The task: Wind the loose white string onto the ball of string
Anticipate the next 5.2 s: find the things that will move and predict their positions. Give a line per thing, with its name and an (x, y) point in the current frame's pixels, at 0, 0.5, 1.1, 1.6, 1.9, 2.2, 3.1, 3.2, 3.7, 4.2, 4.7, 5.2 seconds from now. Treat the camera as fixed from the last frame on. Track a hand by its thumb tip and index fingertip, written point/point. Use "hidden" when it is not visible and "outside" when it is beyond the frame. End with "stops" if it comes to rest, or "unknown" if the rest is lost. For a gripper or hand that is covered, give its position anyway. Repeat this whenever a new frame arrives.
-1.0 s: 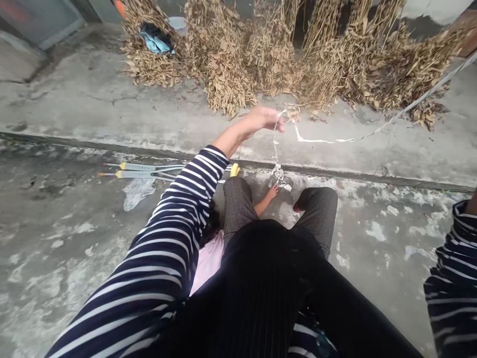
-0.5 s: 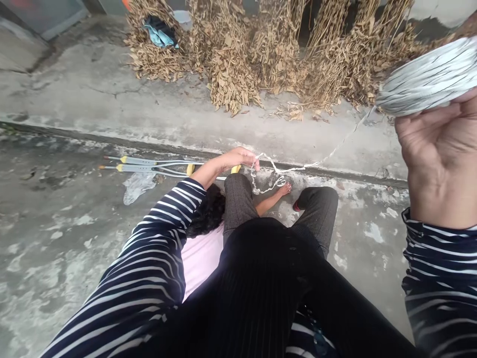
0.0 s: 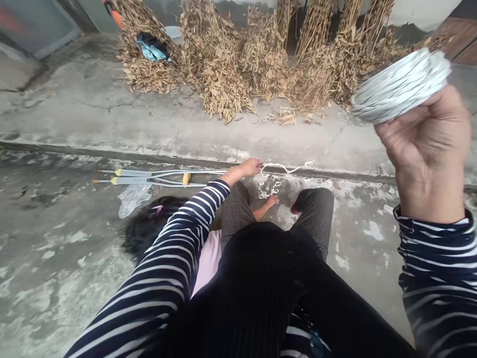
ball of white string: (401, 86) (306, 154) (305, 157) (314, 145) (308, 154) (331, 136) (321, 142) (318, 143) (302, 154) (295, 161) (296, 167) (296, 163)
loose white string: (270, 174) (273, 194) (281, 194) (282, 187) (277, 185) (275, 184) (288, 188) (288, 188) (281, 192) (276, 191) (277, 197) (275, 198)
left hand: (268, 171)/(266, 170) (303, 164)/(303, 153) (302, 163)/(301, 165) (295, 172)/(295, 178) unknown
right hand: (398, 102)/(417, 74) (313, 156)/(310, 138) (313, 158)/(308, 140) (318, 143)/(319, 130) (315, 150)/(313, 133) (333, 135)/(335, 115) (325, 139)/(325, 126) (322, 140)/(324, 126) (299, 159)/(301, 145) (294, 167)/(289, 157) (297, 175)/(292, 161) (297, 173)/(289, 161)

